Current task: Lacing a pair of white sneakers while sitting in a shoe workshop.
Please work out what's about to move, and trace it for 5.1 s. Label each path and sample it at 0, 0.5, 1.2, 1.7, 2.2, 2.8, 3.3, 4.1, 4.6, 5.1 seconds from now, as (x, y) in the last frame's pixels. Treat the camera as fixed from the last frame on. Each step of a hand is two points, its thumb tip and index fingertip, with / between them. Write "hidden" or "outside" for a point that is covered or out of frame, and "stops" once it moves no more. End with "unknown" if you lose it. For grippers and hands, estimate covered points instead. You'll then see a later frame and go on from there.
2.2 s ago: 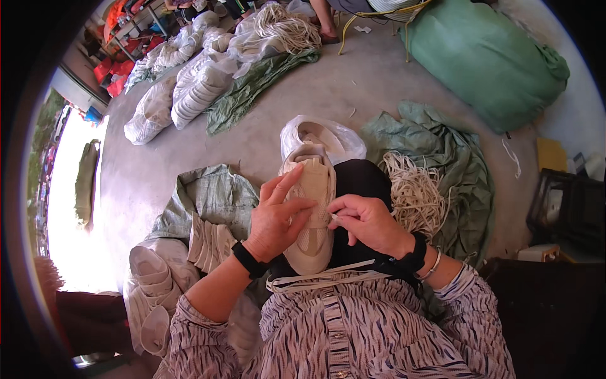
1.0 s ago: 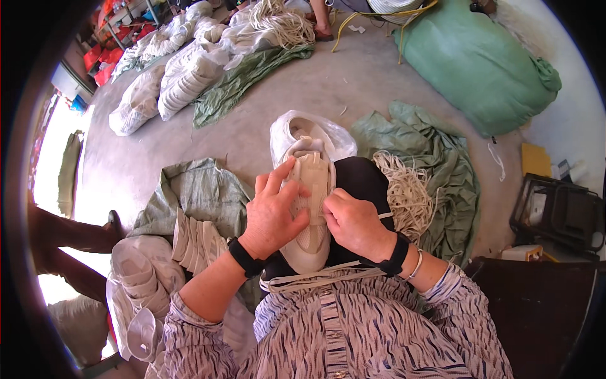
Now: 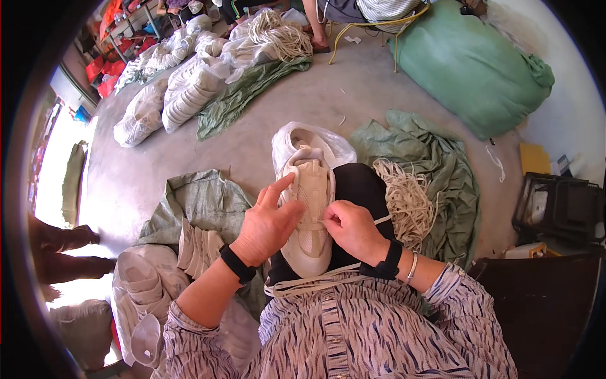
white sneaker: (309, 214) (308, 211) (308, 208) (301, 200) (295, 193) (300, 192) (306, 215) stops
flat white shoelace: (320, 223) (313, 219) (313, 218) hidden hidden hidden (343, 208) (263, 273) (257, 279) (307, 209)
left hand: (295, 217)/(299, 207) (297, 226)/(301, 218) (300, 220)/(301, 215) (294, 196)/(301, 193) (332, 215)/(338, 210) (322, 219)/(332, 204) (304, 208)/(309, 201) (88, 316)/(87, 313) unknown
right hand: (327, 221)/(328, 218) (318, 217)/(320, 214) (316, 221)/(317, 220) (314, 190)/(309, 181) (308, 164)/(308, 159) (308, 173)/(308, 161) (342, 168)/(343, 168) (520, 134)/(514, 128) (345, 157)/(343, 161) (415, 165)/(413, 169)

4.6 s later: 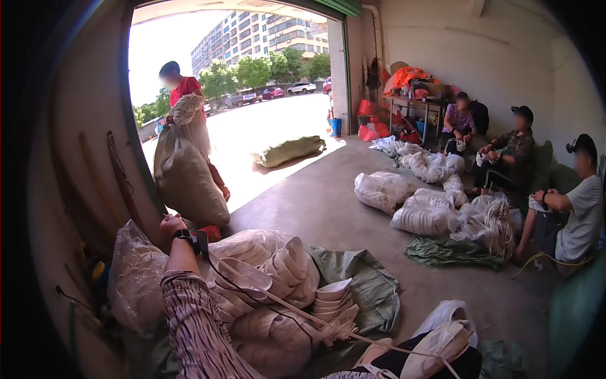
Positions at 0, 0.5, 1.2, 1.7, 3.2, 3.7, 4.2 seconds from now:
flat white shoelace: (388, 347) (434, 348) (432, 364) (426, 376) (426, 373) (423, 372) outside
left hand: (170, 212)/(173, 210) (322, 240)/(325, 241) (435, 355)/(436, 353) (434, 361)/(432, 358) (436, 359)/(436, 358) (436, 361)/(431, 360) (440, 361)/(438, 359)
right hand: (478, 340)/(475, 341) (498, 378)/outside (438, 368)/(432, 370) (435, 367)/(431, 371) (432, 368)/(443, 357) (432, 366)/(440, 361) (436, 370)/(441, 366)

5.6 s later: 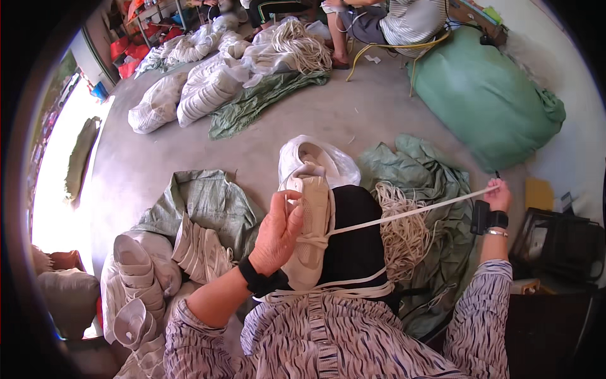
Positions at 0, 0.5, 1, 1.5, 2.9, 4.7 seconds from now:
white sneaker: (309, 227) (303, 231) (300, 232) (299, 229) (308, 228) (299, 246)
flat white shoelace: (355, 227) (314, 240) (313, 239) (304, 238) (327, 249) (330, 240)
left hand: (299, 212)/(299, 206) (273, 233)/(277, 226) (294, 245)/(289, 253) (294, 242)/(289, 249) (305, 234)/(316, 220) (321, 187)/(322, 182)
right hand: (488, 173)/(484, 175) (330, 268)/(337, 269) (304, 205)/(306, 215) (308, 231)/(302, 238) (321, 227)/(317, 223) (332, 178)/(318, 181)

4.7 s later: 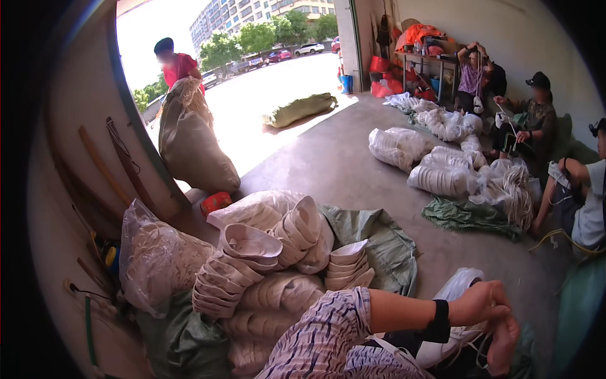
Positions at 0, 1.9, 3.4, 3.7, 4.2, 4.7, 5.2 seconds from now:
flat white shoelace: (473, 346) (509, 356) (460, 347) (455, 348) (460, 344) (458, 352) (457, 357)
left hand: (503, 313)/(504, 311) (484, 343)/(478, 346) (445, 341)/(447, 331) (422, 329)/(423, 323) (446, 338)/(445, 333) (441, 340)/(448, 335) (443, 347)/(454, 344)

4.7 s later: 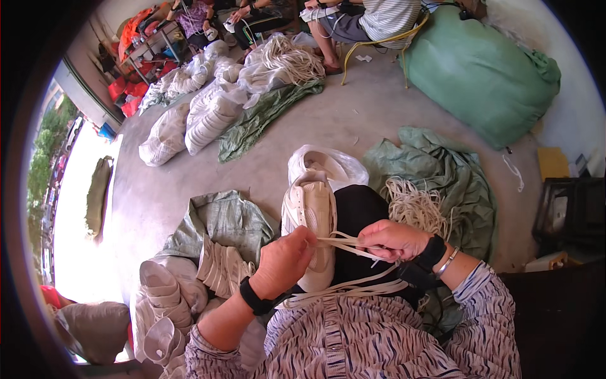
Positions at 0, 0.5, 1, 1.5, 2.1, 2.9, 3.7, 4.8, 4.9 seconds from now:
flat white shoelace: (339, 243) (344, 245) (345, 231) (332, 182) (324, 219) (340, 197) (340, 200) (325, 168) (310, 141)
left hand: (309, 252)/(310, 243) (321, 253)/(326, 240) (320, 258)/(319, 243) (322, 260)/(323, 240) (305, 248)/(304, 237) (329, 233)/(319, 223) (329, 245)/(318, 228) (323, 268)/(292, 219) (323, 268)/(293, 218)
right hand: (359, 246)/(364, 257) (352, 249)/(350, 260) (355, 222)/(360, 227) (343, 131)/(341, 144) (325, 255)/(337, 244) (347, 213)/(348, 209) (351, 215)/(354, 224) (330, 87)/(325, 104) (324, 56)/(321, 78)

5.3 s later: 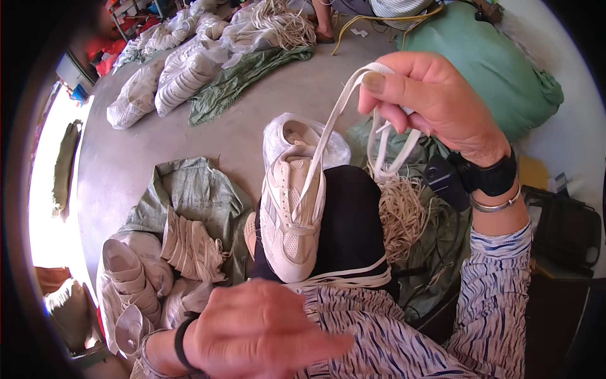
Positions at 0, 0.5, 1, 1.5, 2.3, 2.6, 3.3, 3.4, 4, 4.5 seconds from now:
white sneaker: (293, 216) (292, 221) (291, 216) (290, 212) (285, 211) (279, 215) (281, 218) stops
flat white shoelace: (331, 125) (355, 139) (342, 153) (374, 160) (338, 238) (323, 236) (287, 235) (281, 230) (289, 227) (289, 226)
left hand: (298, 333)/(311, 314) (279, 245)/(290, 235) (286, 228)/(285, 225) (280, 218)/(274, 215) (304, 243)/(305, 234) (304, 245)/(300, 240) (84, 252)/(87, 251) (80, 259)/(83, 254) (253, 222)/(262, 231) (266, 229)/(270, 236)
right hand: (372, 79)/(371, 110) (404, 82)/(388, 125) (406, 114)/(406, 122) (471, 93)/(470, 122) (343, 179)/(338, 179) (285, 186)/(282, 180) (484, 239)/(482, 237) (476, 222)/(477, 219) (325, 218)/(326, 216) (320, 223)/(319, 216)

